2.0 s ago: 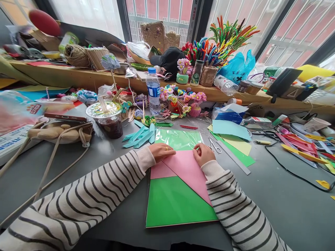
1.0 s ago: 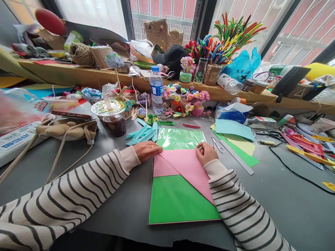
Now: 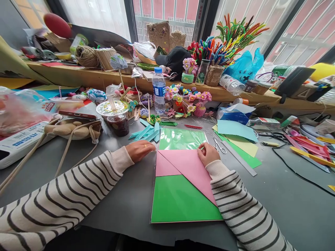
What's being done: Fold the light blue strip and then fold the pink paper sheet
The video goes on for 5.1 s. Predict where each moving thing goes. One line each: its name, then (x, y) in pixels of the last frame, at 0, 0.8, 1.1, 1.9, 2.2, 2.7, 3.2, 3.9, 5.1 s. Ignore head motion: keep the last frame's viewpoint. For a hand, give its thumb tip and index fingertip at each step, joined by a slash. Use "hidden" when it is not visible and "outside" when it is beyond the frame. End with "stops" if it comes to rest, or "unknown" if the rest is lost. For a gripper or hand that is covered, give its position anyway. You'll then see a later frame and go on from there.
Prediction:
left hand: (151, 150)/(155, 151) (181, 173)/(186, 157) stops
right hand: (199, 150)/(199, 150) (190, 149)/(191, 151) (185, 151)/(188, 150) unknown

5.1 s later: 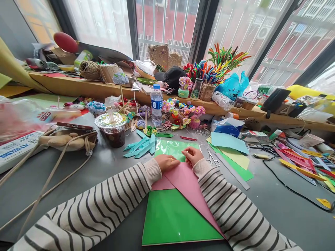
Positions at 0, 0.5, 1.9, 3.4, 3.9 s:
right hand: (181, 151)/(183, 154) (181, 151)/(184, 154) (178, 155)/(182, 156) (190, 165)/(193, 164) (197, 165)/(201, 163)

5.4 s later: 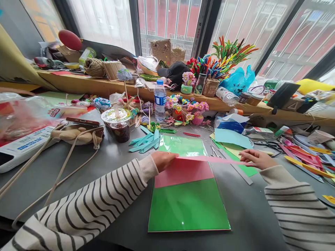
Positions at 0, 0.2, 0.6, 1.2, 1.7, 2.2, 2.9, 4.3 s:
pink paper sheet: (189, 167) (187, 157) (186, 152) (181, 152) (184, 164) (188, 174) (185, 180) (185, 186)
left hand: (172, 159)/(178, 156) (169, 151)/(174, 149) (169, 155)/(173, 148) (177, 159)/(176, 155) (168, 151)/(168, 151) (183, 146)/(182, 147) (184, 152)/(183, 153) (184, 155)/(182, 158)
right hand: (238, 153)/(239, 156) (226, 153)/(223, 154) (193, 140)/(189, 140) (194, 146)/(193, 142) (194, 154)/(191, 152) (199, 163)/(194, 161) (197, 153)/(196, 156) (194, 156)/(194, 159)

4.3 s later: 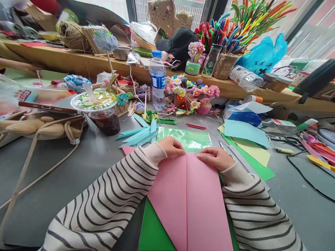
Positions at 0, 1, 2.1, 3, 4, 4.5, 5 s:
right hand: (198, 156)/(198, 158) (201, 154)/(200, 156) (198, 159)/(196, 160) (192, 157)/(190, 158) (188, 153)/(189, 157) (188, 155)/(189, 158) (187, 157)/(189, 159)

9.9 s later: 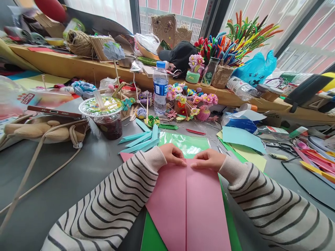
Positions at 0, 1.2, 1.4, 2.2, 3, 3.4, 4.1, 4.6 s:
pink paper sheet: (185, 198) (188, 192) (188, 192) (188, 193) (190, 192) (191, 191) (188, 195) (188, 195)
right hand: (192, 166)/(194, 168) (205, 160)/(200, 159) (205, 160)/(201, 159) (204, 160)/(201, 161) (204, 161)/(201, 162) stops

